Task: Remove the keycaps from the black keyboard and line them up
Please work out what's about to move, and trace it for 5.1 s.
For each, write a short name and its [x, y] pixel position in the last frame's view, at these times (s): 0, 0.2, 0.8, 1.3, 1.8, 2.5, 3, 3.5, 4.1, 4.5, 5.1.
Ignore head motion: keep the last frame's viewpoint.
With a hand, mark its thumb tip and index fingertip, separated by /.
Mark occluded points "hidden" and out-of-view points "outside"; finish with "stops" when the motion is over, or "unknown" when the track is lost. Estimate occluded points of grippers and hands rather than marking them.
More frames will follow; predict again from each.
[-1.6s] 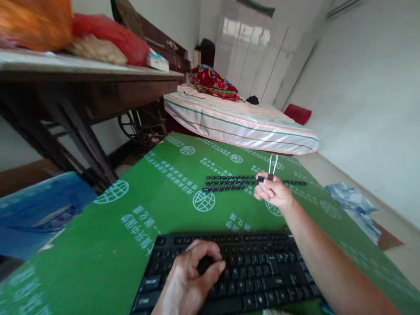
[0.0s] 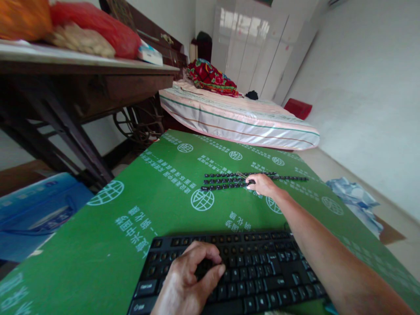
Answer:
wire keycap puller with black handle: [251, 181] [252, 181] [252, 180] [276, 178] [308, 239] [255, 245] [244, 249] [246, 248] [243, 253] [242, 256] [250, 255]
left hand: [219, 264]/[219, 266] [219, 265]/[219, 267] [219, 266]/[220, 268] [218, 262]/[219, 263] [220, 262]/[219, 264] [215, 254]/[213, 252] [216, 257]/[215, 255] [218, 260]/[219, 260] [223, 273]/[234, 268] [221, 266]/[234, 266] [228, 265]/[241, 264]
right hand: [248, 188]/[246, 184] [248, 189]/[246, 184] [247, 189]/[246, 183] [271, 178]/[270, 191] [284, 236]/[284, 237] [239, 254]/[242, 256] [232, 258]/[233, 262] [235, 257]/[234, 260] [238, 257]/[235, 258] [238, 257]/[237, 260] [242, 258]/[246, 264]

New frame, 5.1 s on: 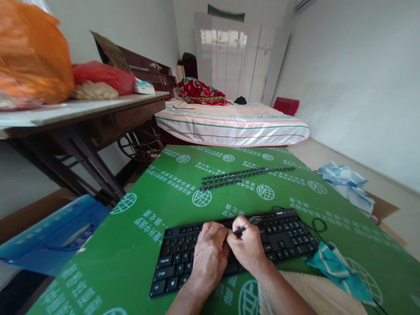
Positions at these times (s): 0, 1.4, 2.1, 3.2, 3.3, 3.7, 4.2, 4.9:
wire keycap puller with black handle: [240, 231] [236, 239] [252, 181] [249, 178] [249, 179] [249, 178] [262, 172] [251, 220]
black keycap: hidden [219, 234] [246, 183] [244, 182] [244, 182] [244, 181] [242, 179] hidden
left hand: [223, 240]/[233, 239] [224, 238]/[219, 238] [223, 239]/[221, 236] [223, 240]/[223, 240] [224, 240]/[224, 240] [225, 240]/[224, 240] [222, 238]/[223, 239] [219, 233]/[221, 231]
right hand: [234, 234]/[236, 237] [226, 240]/[216, 240] [246, 186]/[244, 183] [245, 184]/[244, 180] [246, 184]/[244, 180] [246, 184]/[244, 179] [252, 171]/[259, 181] [233, 217]/[244, 231]

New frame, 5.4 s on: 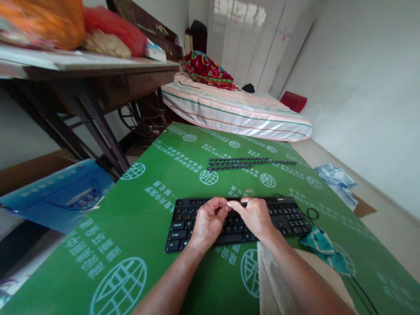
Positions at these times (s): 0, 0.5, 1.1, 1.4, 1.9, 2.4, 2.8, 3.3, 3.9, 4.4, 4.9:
wire keycap puller with black handle: [245, 204] [248, 203] [248, 204] [248, 204] [251, 204] [256, 204] [256, 208] [258, 207] [254, 209] [261, 173] [257, 165]
black keycap: hidden hidden hidden hidden hidden hidden [239, 208] [236, 207] [241, 207] [254, 174] [253, 167]
left hand: [229, 207]/[230, 208] [229, 210]/[232, 209] [236, 217]/[240, 211] [236, 218]/[243, 211] [238, 214]/[242, 210] [238, 214]/[243, 208] [236, 212]/[240, 207] [237, 211]/[235, 207] [241, 214]/[236, 209] [236, 212]/[234, 206] [235, 214]/[238, 213]
right hand: [231, 200]/[242, 215] [234, 203]/[242, 211] [239, 200]/[242, 211] [240, 200]/[243, 212] [243, 200]/[248, 213] [244, 199]/[248, 211] [244, 201]/[246, 212] [249, 201]/[244, 200] [244, 214]/[235, 209] [254, 179]/[251, 175] [254, 169]/[251, 166]

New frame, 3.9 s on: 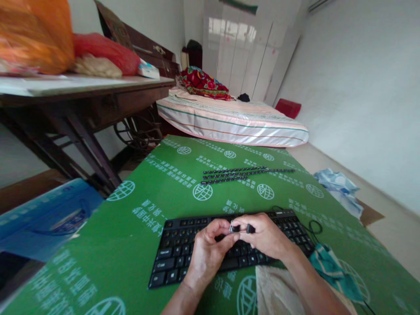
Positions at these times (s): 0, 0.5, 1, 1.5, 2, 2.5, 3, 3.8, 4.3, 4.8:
wire keycap puller with black handle: [250, 229] [258, 185] [255, 175] [254, 174] [253, 175] [254, 175] [254, 175] [270, 190] [251, 216] [247, 220]
black keycap: [236, 228] [250, 187] [250, 178] [250, 177] [249, 177] [250, 178] [250, 177] [253, 176] hidden hidden
left hand: [236, 236]/[231, 231] [231, 233]/[229, 225] [231, 235]/[233, 234] [231, 236]/[234, 232] [232, 236]/[234, 233] [233, 235]/[234, 230] [233, 235]/[234, 232] [230, 230]/[232, 226] [225, 226]/[226, 219] [226, 228]/[228, 221]
right hand: [239, 235]/[229, 230] [251, 192]/[247, 188] [251, 180]/[249, 177] [251, 180]/[248, 176] [251, 180]/[248, 175] [251, 180]/[248, 176] [251, 180]/[248, 175] [256, 185]/[260, 198] [235, 213]/[248, 231] [233, 216]/[241, 231]

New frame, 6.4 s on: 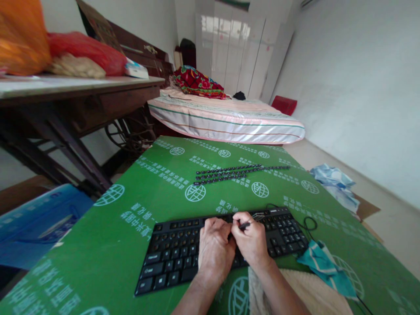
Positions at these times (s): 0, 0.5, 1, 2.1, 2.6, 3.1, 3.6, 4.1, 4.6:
wire keycap puller with black handle: [244, 226] [250, 223] [255, 223] [245, 234] [233, 233] [255, 183] [252, 174] [254, 173] [256, 172]
black keycap: hidden hidden [232, 232] [225, 230] [221, 234] [250, 185] hidden hidden hidden
left hand: [229, 236]/[235, 234] [231, 237]/[235, 230] [230, 237]/[233, 227] [227, 234]/[225, 229] [224, 236]/[225, 232] [223, 232]/[225, 226] [226, 236]/[228, 230] [227, 238]/[230, 231] [227, 238]/[231, 233]
right hand: [236, 222]/[232, 221] [232, 220]/[236, 228] [237, 217]/[240, 230] [231, 227]/[236, 232] [226, 232]/[225, 236] [249, 187]/[254, 194] [248, 177]/[253, 181] [249, 175]/[254, 180] [252, 178]/[253, 178]

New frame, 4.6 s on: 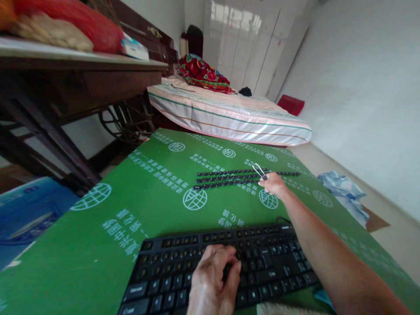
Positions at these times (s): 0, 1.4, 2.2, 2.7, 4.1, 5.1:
wire keycap puller with black handle: [264, 177] [261, 179] [261, 178] [261, 179] [262, 242] [255, 242]
left hand: [234, 264]/[239, 258] [234, 263]/[238, 256] [235, 263]/[239, 256] [235, 263]/[239, 259] [231, 260]/[239, 251] [237, 264]/[248, 251]
right hand: [259, 183]/[260, 183] [259, 184]/[256, 179] [258, 184]/[256, 178] [258, 184]/[256, 178] [243, 236]/[252, 259] [248, 240]/[242, 233]

